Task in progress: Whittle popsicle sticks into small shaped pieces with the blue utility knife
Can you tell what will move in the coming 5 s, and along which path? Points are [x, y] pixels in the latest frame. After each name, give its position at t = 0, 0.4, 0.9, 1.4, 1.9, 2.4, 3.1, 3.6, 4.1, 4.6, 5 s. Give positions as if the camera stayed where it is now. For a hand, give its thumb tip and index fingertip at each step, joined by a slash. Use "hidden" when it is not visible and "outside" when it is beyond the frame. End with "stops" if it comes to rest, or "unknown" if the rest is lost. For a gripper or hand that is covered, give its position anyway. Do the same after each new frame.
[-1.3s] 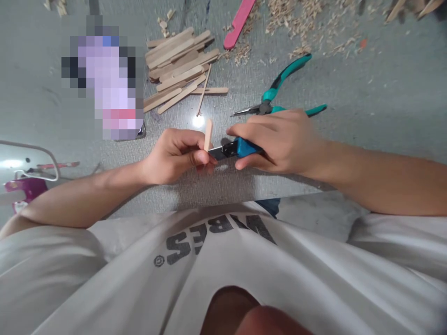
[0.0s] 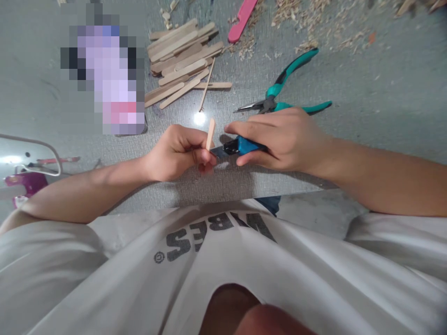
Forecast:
blue and black utility knife: [247, 145] [245, 150] [245, 141] [245, 133] [253, 129] [248, 135] [248, 135] [247, 140] [244, 147] [251, 131] [248, 135]
wooden popsicle stick: [209, 141] [209, 147] [209, 133] [206, 125] [203, 125] [205, 129] [206, 129] [207, 133] [209, 141] [213, 124] [210, 123]
left hand: [228, 158]/[210, 170] [214, 164]/[205, 177] [222, 154]/[208, 165] [221, 144]/[207, 154] [225, 141]/[207, 152] [226, 145]/[210, 156] [227, 148]/[210, 156] [227, 149]/[208, 162] [212, 161]/[202, 173] [227, 145]/[209, 151] [226, 144]/[208, 150]
right hand: [235, 167]/[224, 135] [230, 169]/[237, 150] [228, 158]/[231, 139] [225, 154]/[238, 127] [233, 153]/[238, 123] [233, 157]/[234, 129] [233, 157]/[233, 132] [236, 157]/[233, 139] [232, 162]/[242, 153] [242, 143]/[245, 145] [236, 151]/[236, 135]

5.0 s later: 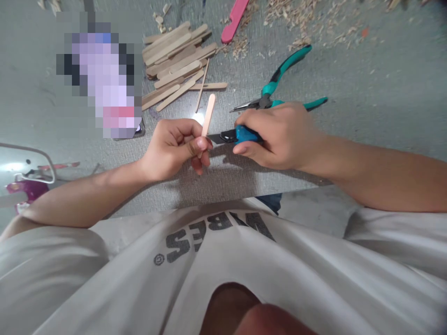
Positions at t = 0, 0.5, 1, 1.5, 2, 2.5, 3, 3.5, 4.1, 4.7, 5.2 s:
blue and black utility knife: [245, 134] [244, 133] [245, 133] [241, 140] [238, 142] [237, 143] [237, 144] [237, 142] stops
left hand: [222, 144]/[205, 151] [222, 143]/[207, 149] [220, 142]/[207, 149] [223, 152]/[204, 158] [225, 153]/[207, 159] [221, 156]/[205, 159] [216, 153]/[201, 160] [223, 155]/[206, 160] [223, 147]/[204, 155] [222, 153]/[203, 159] [216, 140]/[200, 151]
right hand: [232, 151]/[233, 135] [232, 148]/[232, 131] [231, 149]/[229, 131] [229, 155]/[233, 145] [225, 158]/[227, 141] [223, 158]/[227, 142] [223, 161]/[225, 141] [220, 156]/[224, 137] [220, 155]/[225, 137] [219, 158]/[225, 146] [220, 162]/[229, 134]

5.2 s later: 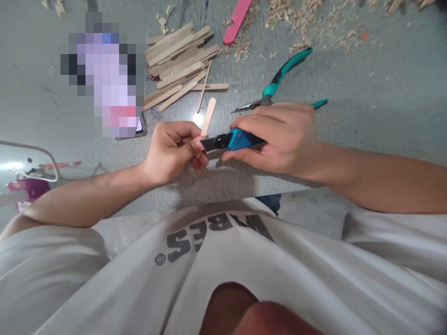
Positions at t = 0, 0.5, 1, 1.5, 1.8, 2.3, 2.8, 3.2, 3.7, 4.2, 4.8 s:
blue and black utility knife: [240, 140] [242, 133] [249, 125] [243, 133] [244, 134] [243, 143] [239, 145] [241, 134] [251, 125] [244, 134] [245, 135]
wooden popsicle stick: [206, 124] [206, 121] [202, 119] [204, 123] [205, 124] [207, 139] [205, 137] [201, 125] [197, 121] [203, 125] [204, 126]
left hand: [219, 140]/[202, 151] [219, 139]/[205, 152] [215, 133]/[204, 146] [218, 141]/[205, 150] [218, 143]/[205, 151] [224, 156]/[201, 166] [209, 151]/[199, 168] [217, 137]/[201, 154] [215, 133]/[203, 149] [217, 138]/[204, 153] [219, 144]/[205, 154]
right hand: [221, 162]/[230, 135] [222, 154]/[227, 132] [229, 147]/[234, 125] [228, 155]/[229, 133] [229, 155]/[231, 136] [232, 165]/[227, 148] [225, 167]/[223, 148] [221, 154]/[223, 127] [228, 153]/[231, 120] [229, 156]/[226, 128] [230, 157]/[227, 129]

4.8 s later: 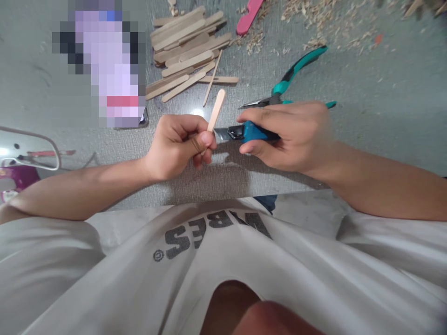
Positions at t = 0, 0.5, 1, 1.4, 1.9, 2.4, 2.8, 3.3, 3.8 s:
wooden popsicle stick: [213, 119] [211, 125] [213, 111] [216, 114] [214, 108] [215, 115] [218, 119] [219, 135] [216, 142]
left hand: [229, 139]/[210, 150] [232, 147]/[204, 159] [230, 125]/[207, 143] [228, 127]/[209, 144] [226, 124]/[209, 140] [228, 129]/[210, 144] [232, 140]/[207, 144] [233, 151]/[205, 152] [214, 160]/[200, 162]
right hand: [237, 154]/[233, 125] [233, 158]/[230, 141] unknown

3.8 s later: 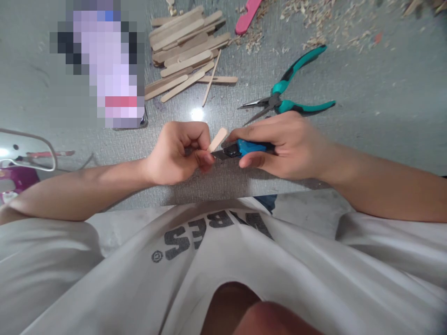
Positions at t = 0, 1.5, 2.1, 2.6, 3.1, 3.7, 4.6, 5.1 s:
blue and black utility knife: hidden [253, 132] [247, 143] [250, 138] [252, 133] [251, 132] [253, 137] [251, 137]
wooden popsicle stick: [216, 142] [212, 120] [212, 133] [213, 131] [219, 120] [215, 118] [216, 125] [213, 137]
left hand: [213, 161]/[199, 162] [234, 140]/[201, 142] [234, 161]/[200, 156] [223, 158]/[199, 156] [221, 137]/[200, 141] [230, 135]/[200, 140] [235, 150]/[202, 147] [223, 160]/[201, 159]

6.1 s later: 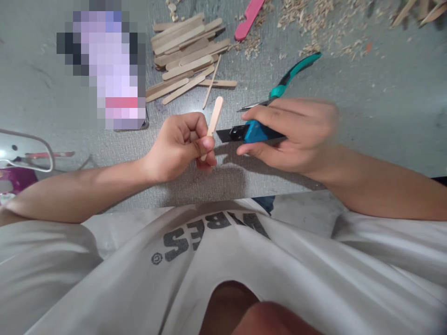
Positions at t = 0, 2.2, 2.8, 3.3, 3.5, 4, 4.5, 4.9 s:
wooden popsicle stick: [212, 124] [216, 129] [217, 125] [213, 133] [214, 125] [214, 122] stops
left hand: [235, 139]/[200, 145] [234, 151]/[201, 150] [236, 147]/[201, 148] [239, 151]/[204, 153] [234, 145]/[202, 147] [234, 141]/[202, 143] stops
right hand: [234, 158]/[237, 127] [237, 164]/[234, 136] [241, 160]/[235, 133] unknown

